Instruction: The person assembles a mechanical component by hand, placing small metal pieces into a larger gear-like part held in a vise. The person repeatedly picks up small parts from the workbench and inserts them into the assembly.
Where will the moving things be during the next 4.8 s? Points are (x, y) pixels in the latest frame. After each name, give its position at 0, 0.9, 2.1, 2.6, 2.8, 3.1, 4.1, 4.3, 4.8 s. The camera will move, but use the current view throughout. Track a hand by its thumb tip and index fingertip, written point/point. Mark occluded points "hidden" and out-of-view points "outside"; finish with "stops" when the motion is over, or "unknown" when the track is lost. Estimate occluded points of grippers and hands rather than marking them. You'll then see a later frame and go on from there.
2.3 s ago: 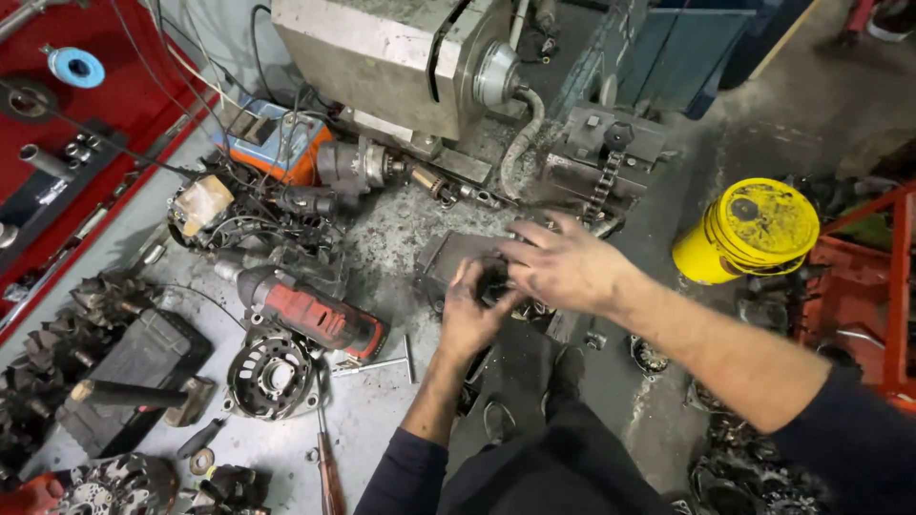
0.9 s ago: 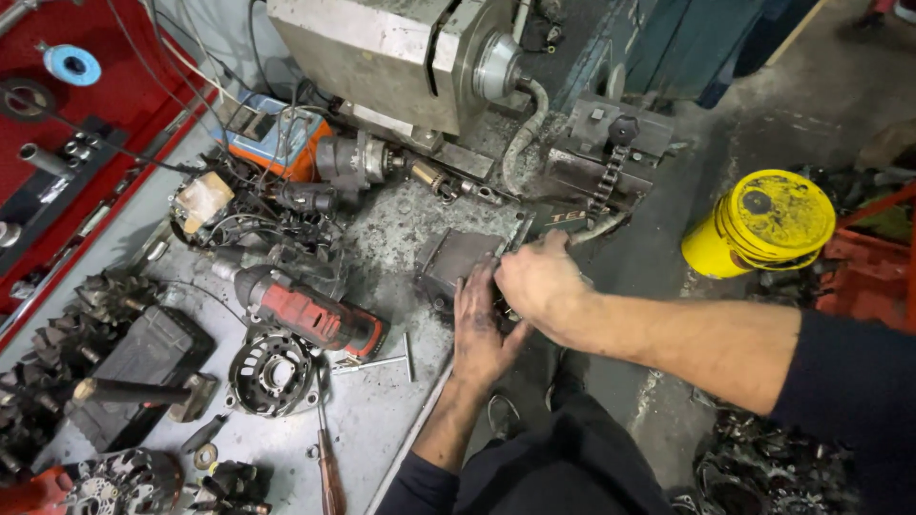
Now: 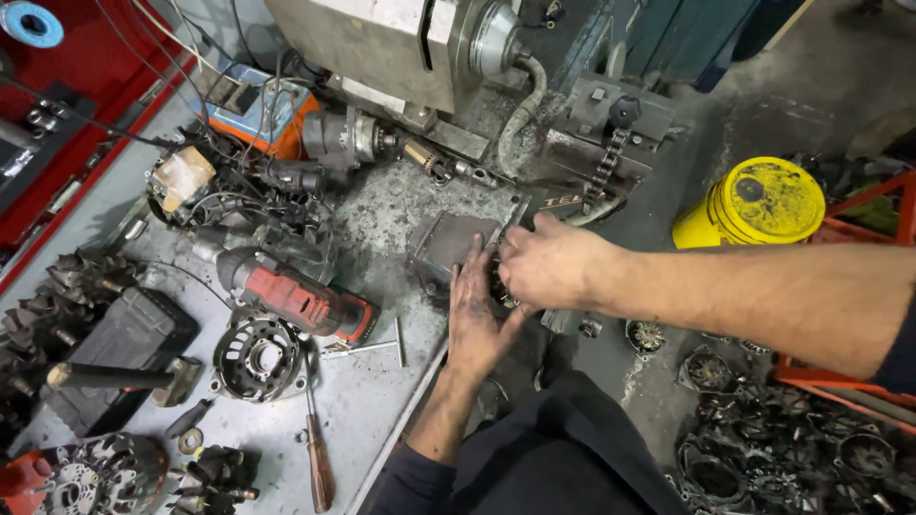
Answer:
small dark strip of emery cloth: hidden hidden hidden hidden hidden hidden (545, 276) (530, 278) (506, 278)
left hand: (534, 307)/(486, 248) (532, 308)/(481, 249) (529, 312)/(484, 252) (531, 315)/(488, 253) (532, 315)/(488, 252) (532, 314)/(489, 251) (519, 277)/(520, 236) (521, 307)/(515, 276) (509, 297)/(495, 283)
right hand: (534, 308)/(536, 281) (530, 284)/(529, 275) (531, 284)/(536, 276) (534, 281)/(534, 271) (533, 282)/(542, 276) (553, 240)/(584, 246) (554, 294)/(542, 261) (548, 296)/(534, 267) (530, 274)/(522, 251)

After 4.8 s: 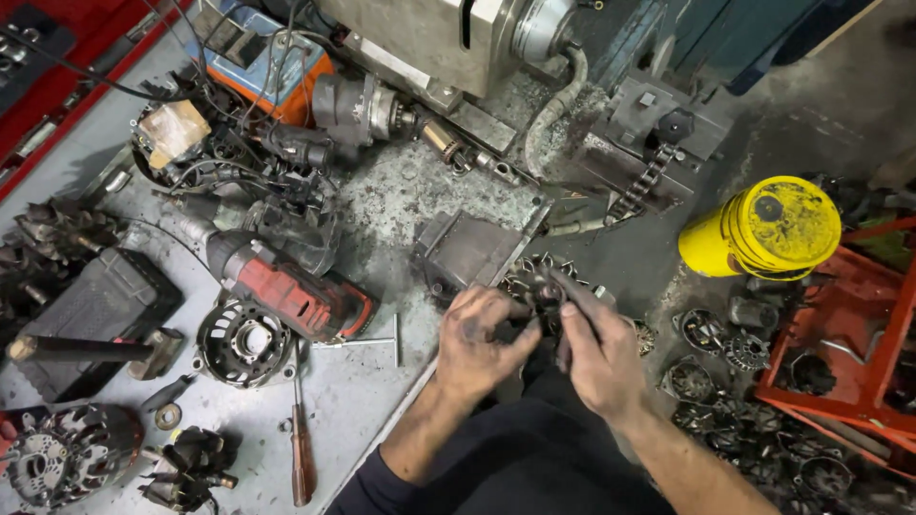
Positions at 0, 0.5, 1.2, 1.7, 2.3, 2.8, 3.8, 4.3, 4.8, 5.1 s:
small dark strip of emery cloth: (535, 306) (525, 297) (529, 285) (544, 287) (573, 287) (560, 273) hidden hidden hidden hidden
left hand: (538, 328)/(523, 311) (527, 307)/(513, 291) (528, 292)/(518, 276) (540, 300)/(538, 283) (564, 297)/(548, 265) (556, 291)/(526, 273) (548, 315)/(539, 279) (547, 341)/(504, 284) (553, 342)/(510, 285) (557, 343)/(518, 290)
right hand: (564, 305)/(554, 276) (546, 328)/(563, 276) (540, 346)/(546, 275) (547, 315)/(551, 268) (587, 290)/(611, 272) (572, 278)/(577, 267) (527, 271)/(561, 277) (548, 299)/(556, 289) (572, 301)/(565, 286) (568, 274)/(574, 271)

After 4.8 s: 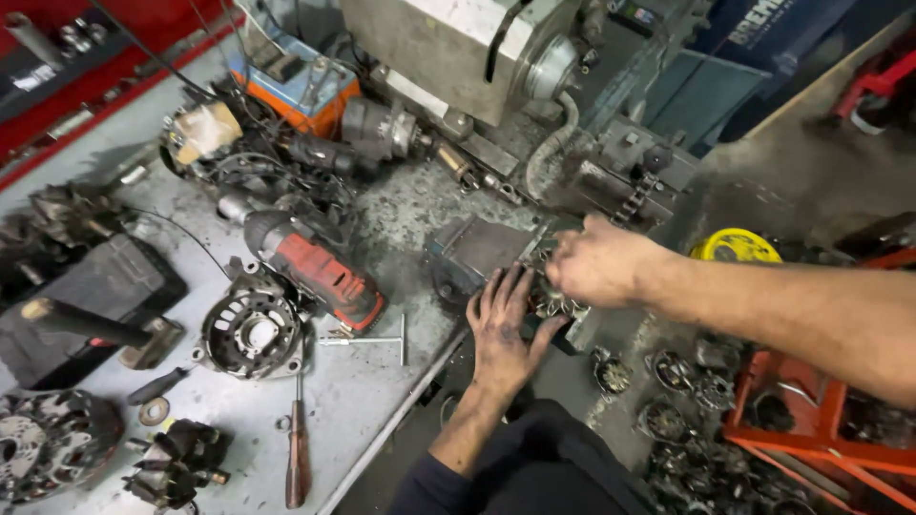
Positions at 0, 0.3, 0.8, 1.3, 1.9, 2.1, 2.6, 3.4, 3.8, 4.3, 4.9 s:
small dark strip of emery cloth: hidden hidden hidden hidden hidden hidden (724, 356) (616, 290) (631, 256) (593, 249) (567, 266)
left hand: (565, 323)/(530, 270) (570, 323)/(536, 275) (572, 322)/(540, 278) (572, 320)/(537, 273) (576, 322)/(541, 269) (576, 312)/(546, 265) (587, 246)/(564, 254) (565, 313)/(508, 293) (683, 300)/(639, 270) (596, 285)/(588, 276) (568, 279)/(563, 269)
right hand: (582, 289)/(575, 276) (575, 274)/(580, 273) (584, 269)/(589, 271) (583, 273)/(589, 265) (578, 272)/(600, 265) (606, 258)/(627, 238) (709, 360)/(714, 345) (621, 296)/(613, 284) (636, 256)/(609, 251) (598, 248)/(592, 234) (613, 312)/(589, 237)

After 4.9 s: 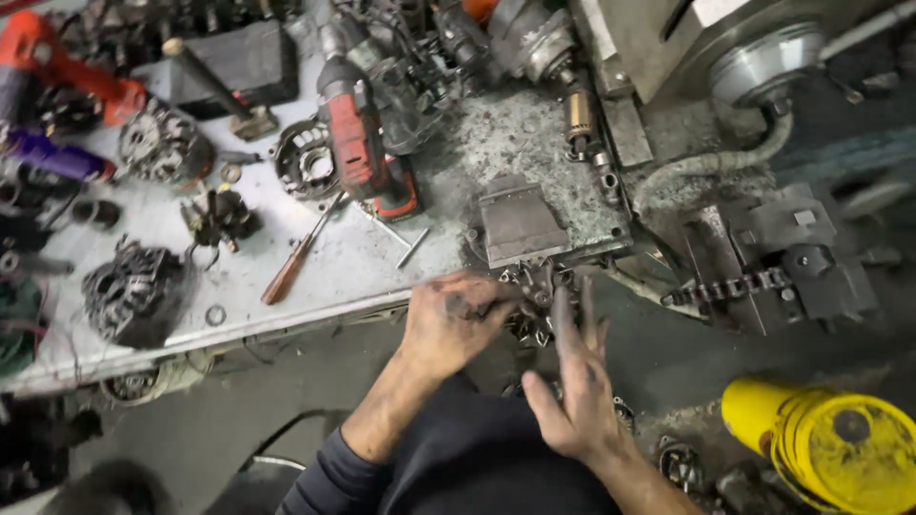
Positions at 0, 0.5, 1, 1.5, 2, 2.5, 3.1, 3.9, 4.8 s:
small dark strip of emery cloth: (527, 298) (504, 295) (491, 312) (509, 280) (527, 209) (500, 304) (519, 300) (529, 295) (527, 299)
left hand: (517, 310)/(519, 296) (488, 298)/(496, 288) (476, 315)/(488, 300) (499, 288)/(505, 275) (537, 221)/(538, 213) (481, 304)/(494, 284) (493, 308)/(519, 283) (500, 298)/(533, 275) (502, 306)/(526, 284)
right hand: (527, 373)/(569, 289) (479, 343)/(569, 296) (454, 341)/(541, 308) (480, 335)/(557, 299) (522, 308)/(556, 287) (512, 318)/(507, 290) (527, 333)/(549, 287) (528, 330)/(574, 287) (525, 331)/(557, 288)

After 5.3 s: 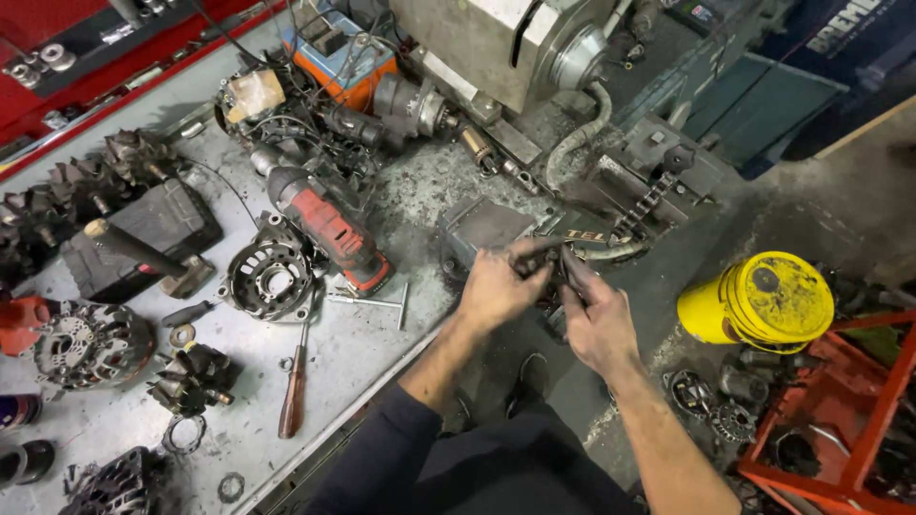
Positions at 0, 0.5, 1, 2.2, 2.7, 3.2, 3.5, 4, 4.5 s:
left hand: (545, 268)/(543, 244) (546, 263)/(556, 231) (542, 266)/(555, 238) (543, 266)/(555, 241) (530, 250)/(547, 233) (530, 282)/(530, 269) (543, 285)/(540, 267) (531, 267)/(537, 256) (534, 261)/(534, 257)
right hand: (566, 290)/(566, 252) (556, 276)/(567, 231) (565, 276)/(565, 245) (572, 279)/(567, 255) (578, 266)/(575, 251) (567, 281)/(572, 255) (570, 272)/(584, 255) (552, 288)/(569, 250) (538, 303)/(553, 255)

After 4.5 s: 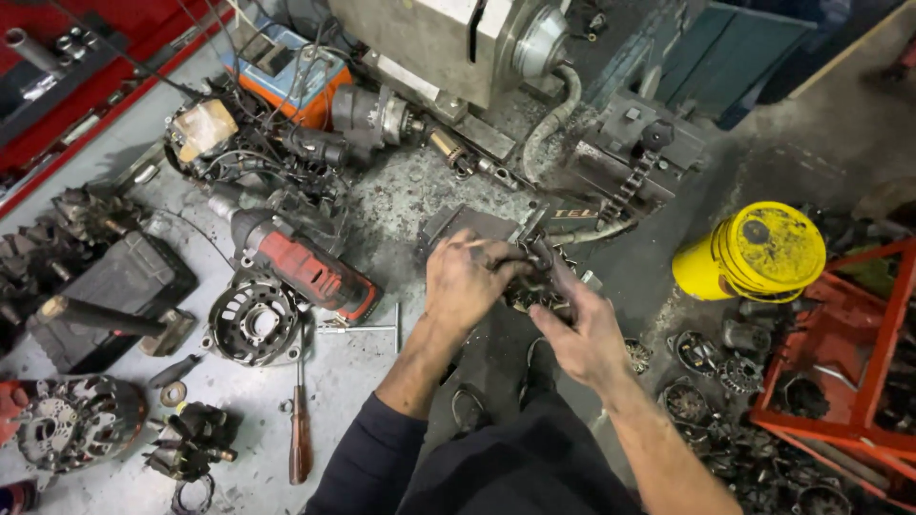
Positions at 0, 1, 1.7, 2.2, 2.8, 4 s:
left hand: (521, 266)/(520, 261) (526, 270)/(517, 256) (531, 275)/(529, 249) (552, 268)/(548, 245) (559, 276)/(552, 243) (534, 278)/(529, 231)
right hand: (532, 310)/(540, 256) (523, 311)/(551, 253) (532, 302)/(552, 242) (579, 281)/(587, 221) (578, 277)/(569, 256) (560, 295)/(551, 256)

